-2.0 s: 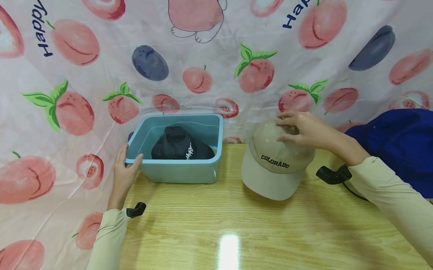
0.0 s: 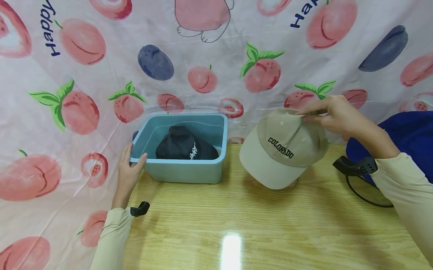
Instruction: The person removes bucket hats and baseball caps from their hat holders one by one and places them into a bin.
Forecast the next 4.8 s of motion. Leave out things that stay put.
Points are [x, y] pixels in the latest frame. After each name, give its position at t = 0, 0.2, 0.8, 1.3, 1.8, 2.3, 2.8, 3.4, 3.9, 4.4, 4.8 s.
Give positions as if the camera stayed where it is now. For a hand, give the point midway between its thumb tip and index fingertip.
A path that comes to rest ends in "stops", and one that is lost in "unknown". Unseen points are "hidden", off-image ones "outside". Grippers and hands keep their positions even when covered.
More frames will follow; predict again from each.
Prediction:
beige Colorado baseball cap: [283, 149] [287, 150] [283, 142] [262, 133] [221, 118] [192, 116] [174, 126] [173, 140] [173, 142] [174, 142] [177, 142]
right hand: [302, 119] [303, 121] [297, 109] [272, 90] [234, 76] [202, 75] [184, 89] [188, 119] [193, 139] [194, 135] [206, 131]

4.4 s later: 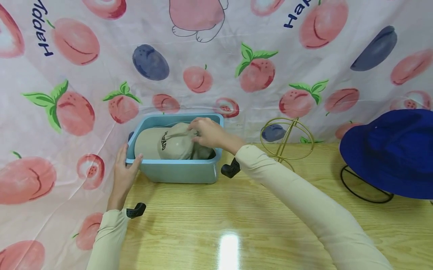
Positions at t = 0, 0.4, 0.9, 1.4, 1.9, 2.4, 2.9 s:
right hand: [190, 135] [202, 130] [228, 123] [256, 120] [281, 120] [312, 117] [341, 119]

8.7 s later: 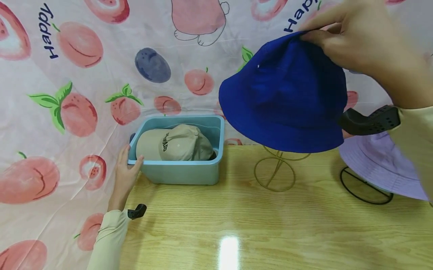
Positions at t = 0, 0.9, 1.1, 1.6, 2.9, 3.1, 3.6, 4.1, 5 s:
dark blue bucket hat: [286, 96] [223, 116] [212, 119] [183, 124] [174, 137] [177, 138] stops
right hand: [301, 33] [224, 65] [211, 72] [184, 83] [174, 111] [179, 116] [184, 121] [193, 115] [224, 110]

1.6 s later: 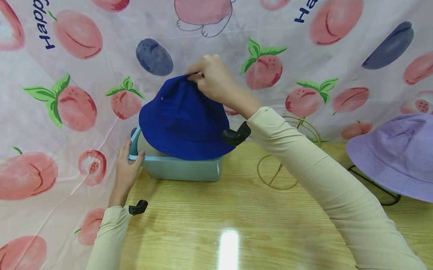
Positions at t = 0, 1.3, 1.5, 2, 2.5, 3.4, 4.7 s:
dark blue bucket hat: [185, 121] [176, 134] [179, 135] stops
right hand: [186, 76] [176, 106] [182, 111] [186, 117] [196, 111] [229, 105] [281, 114]

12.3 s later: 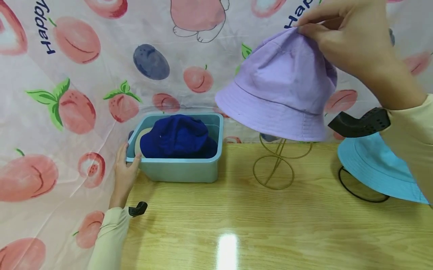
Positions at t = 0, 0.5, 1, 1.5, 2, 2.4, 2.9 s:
lavender bucket hat: hidden [230, 93] [200, 100] [176, 112] [180, 130] [178, 126] [179, 132]

